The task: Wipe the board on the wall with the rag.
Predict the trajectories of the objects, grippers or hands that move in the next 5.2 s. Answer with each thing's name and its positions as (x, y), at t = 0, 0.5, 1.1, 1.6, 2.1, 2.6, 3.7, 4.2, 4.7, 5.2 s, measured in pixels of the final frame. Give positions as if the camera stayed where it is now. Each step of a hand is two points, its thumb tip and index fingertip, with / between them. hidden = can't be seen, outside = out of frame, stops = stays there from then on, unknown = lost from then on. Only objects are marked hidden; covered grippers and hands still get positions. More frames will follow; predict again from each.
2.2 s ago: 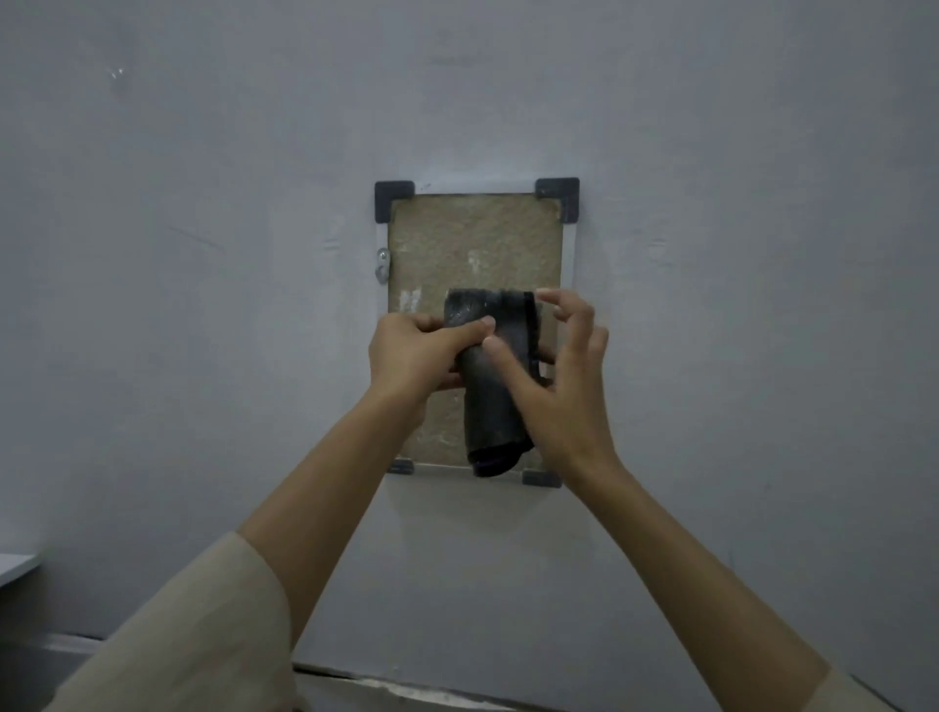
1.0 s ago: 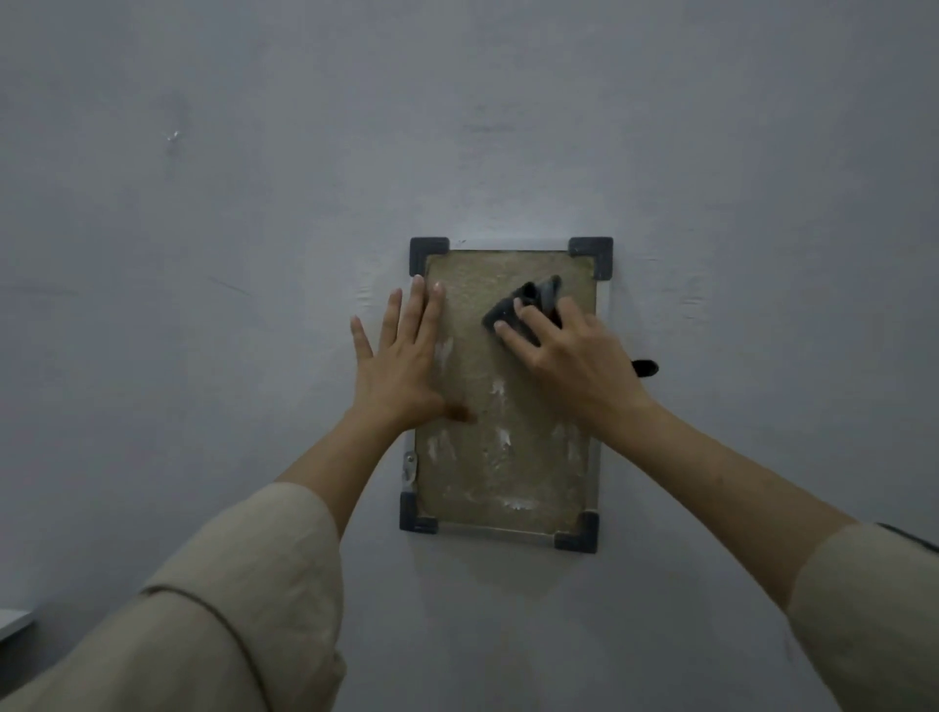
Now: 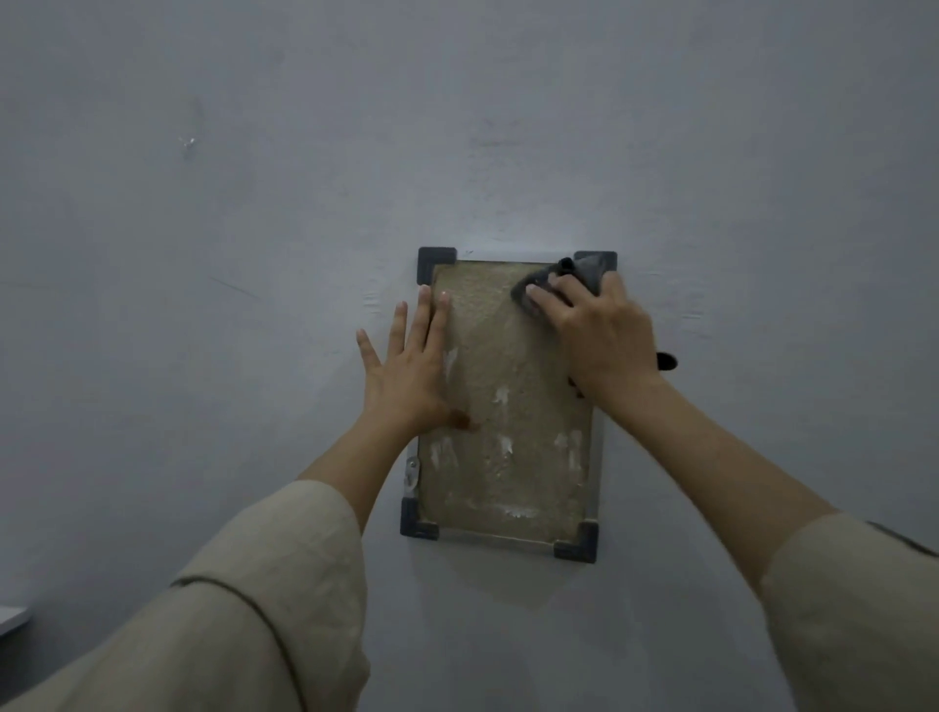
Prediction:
dark gray rag: (563, 283) (528, 300) (507, 290) (497, 290) (463, 291) (510, 255) (569, 281) (607, 280) (606, 295) (606, 263)
left hand: (480, 418)/(438, 290) (481, 420)/(439, 292) (480, 416)/(415, 303) stops
right hand: (569, 306)/(540, 276) (523, 332)/(494, 294) (521, 308)/(490, 284) (491, 318)/(467, 289) (468, 309)/(444, 292) (513, 277)/(489, 251) (582, 306)/(547, 282) (613, 308)/(581, 278) (619, 338)/(583, 306) (618, 289)/(582, 268)

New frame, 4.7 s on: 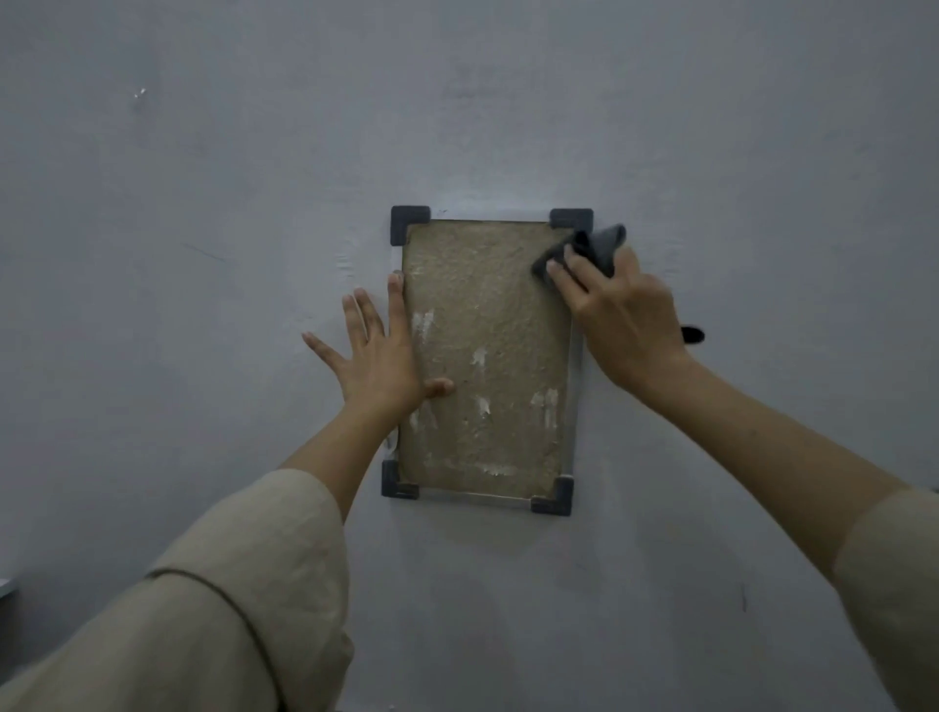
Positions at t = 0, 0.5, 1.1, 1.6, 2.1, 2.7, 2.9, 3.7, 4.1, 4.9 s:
dark gray rag: (582, 254) (582, 220) (585, 262) (579, 255) (572, 233) (499, 276) (469, 298) (502, 251) (462, 257) (444, 312)
left hand: (458, 378)/(389, 271) (456, 377)/(388, 271) (457, 380)/(389, 272) (456, 379)/(390, 271) (456, 380)/(388, 272) (456, 378)/(389, 271) (456, 377)/(389, 270) (409, 413)/(384, 294) stops
right hand: (595, 297)/(560, 266) (594, 247)/(558, 227) (604, 296)/(566, 270) (598, 281)/(560, 258) (578, 254)/(551, 236) (494, 306)/(472, 275) (480, 321)/(456, 304) (500, 280)/(474, 236) (478, 283)/(449, 256) (463, 335)/(429, 315)

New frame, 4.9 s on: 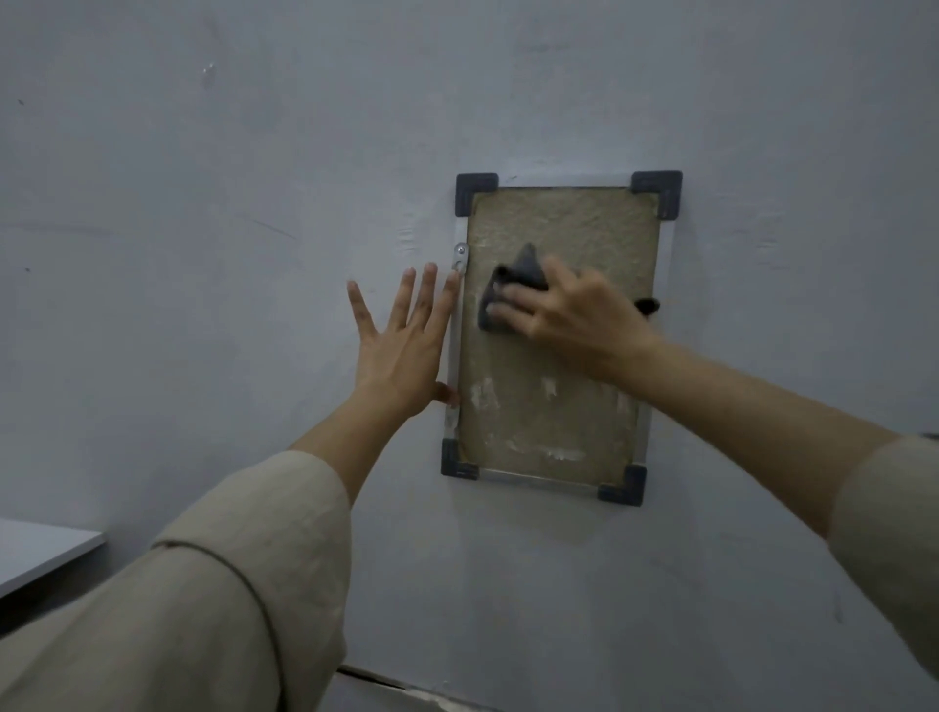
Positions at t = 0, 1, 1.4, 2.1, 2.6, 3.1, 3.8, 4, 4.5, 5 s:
dark gray rag: (511, 286) (545, 244) (509, 310) (508, 233) (497, 253) (484, 286) (518, 199) (499, 272) (514, 245) (532, 189)
right hand: (530, 311)/(494, 289) (562, 266)/(530, 244) (533, 336)/(504, 323) (521, 252)/(499, 237) (505, 266)/(491, 258) (501, 305)/(488, 296) (526, 227)/(519, 210) (500, 315)/(488, 288) (513, 280)/(499, 255) (531, 221)/(523, 203)

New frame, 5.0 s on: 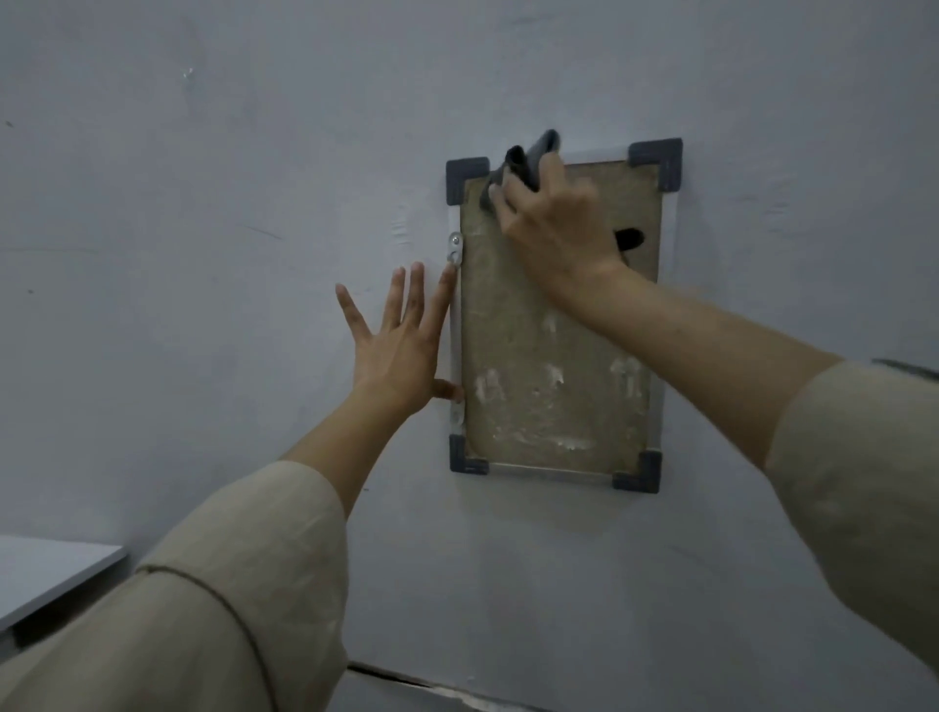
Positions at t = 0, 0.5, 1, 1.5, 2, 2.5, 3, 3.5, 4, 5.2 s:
dark gray rag: (522, 170) (536, 165) (534, 166) (478, 237) (493, 301) (475, 131) (488, 152) (524, 160) (638, 163) (671, 302)
right hand: (524, 205)/(515, 187) (545, 187)/(532, 164) (543, 194)/(530, 168) (502, 268)/(475, 260) (507, 327)/(463, 315) (478, 150)/(462, 131) (489, 177)/(469, 152) (530, 192)/(506, 164) (642, 190)/(607, 157) (689, 335)/(637, 296)

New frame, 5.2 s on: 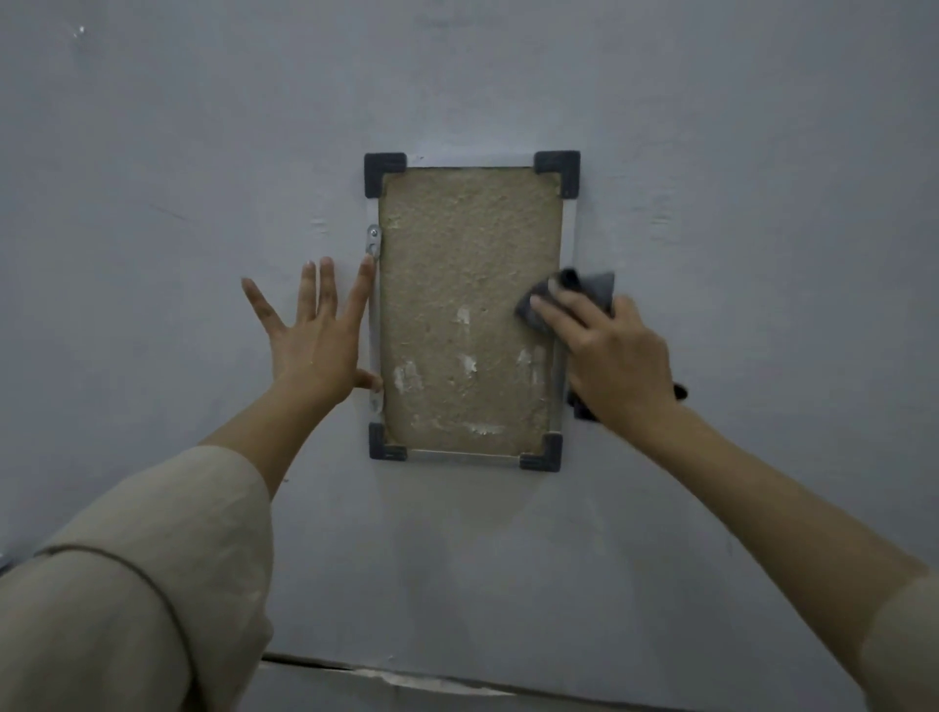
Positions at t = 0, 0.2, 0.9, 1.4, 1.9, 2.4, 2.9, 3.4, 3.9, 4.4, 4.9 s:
dark gray rag: (569, 299) (568, 310) (573, 229) (550, 247) (540, 232) (534, 263) (540, 267) (502, 305) (478, 328) (489, 284) (500, 267)
left hand: (392, 374)/(362, 252) (391, 374)/(359, 250) (390, 375)/(361, 253) (390, 375)/(360, 253) (391, 374)/(361, 251) (385, 383)/(378, 252) (387, 385)/(402, 257) stops
right hand: (584, 329)/(541, 293) (597, 340)/(550, 318) (582, 250)/(549, 225) (561, 270)/(532, 244) (546, 254)/(515, 229) (550, 293)/(516, 269) (552, 297)/(520, 264) (508, 338)/(473, 314) (498, 357)/(468, 344) (500, 302)/(468, 277) (509, 286)/(484, 270)

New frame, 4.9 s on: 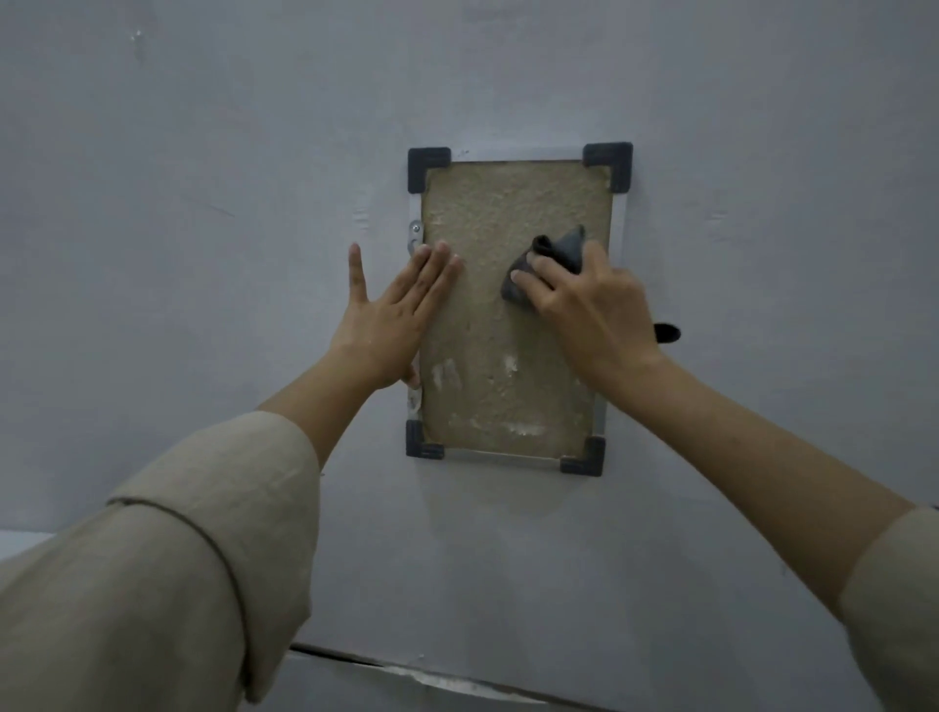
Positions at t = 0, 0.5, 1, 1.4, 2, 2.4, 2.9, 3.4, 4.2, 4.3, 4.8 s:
dark gray rag: (546, 263) (535, 293) (558, 313) (607, 309) (569, 389) (570, 378) (552, 394) (542, 394) (610, 307) (597, 379) (613, 380)
right hand: (556, 282)/(528, 265) (534, 326)/(509, 302) (573, 351)/(540, 328) (623, 353)/(585, 323) (596, 417)/(564, 412) (588, 410)/(556, 396) (579, 422)/(544, 413) (567, 422)/(540, 419) (631, 345)/(588, 322) (626, 414)/(584, 390) (633, 413)/(594, 392)

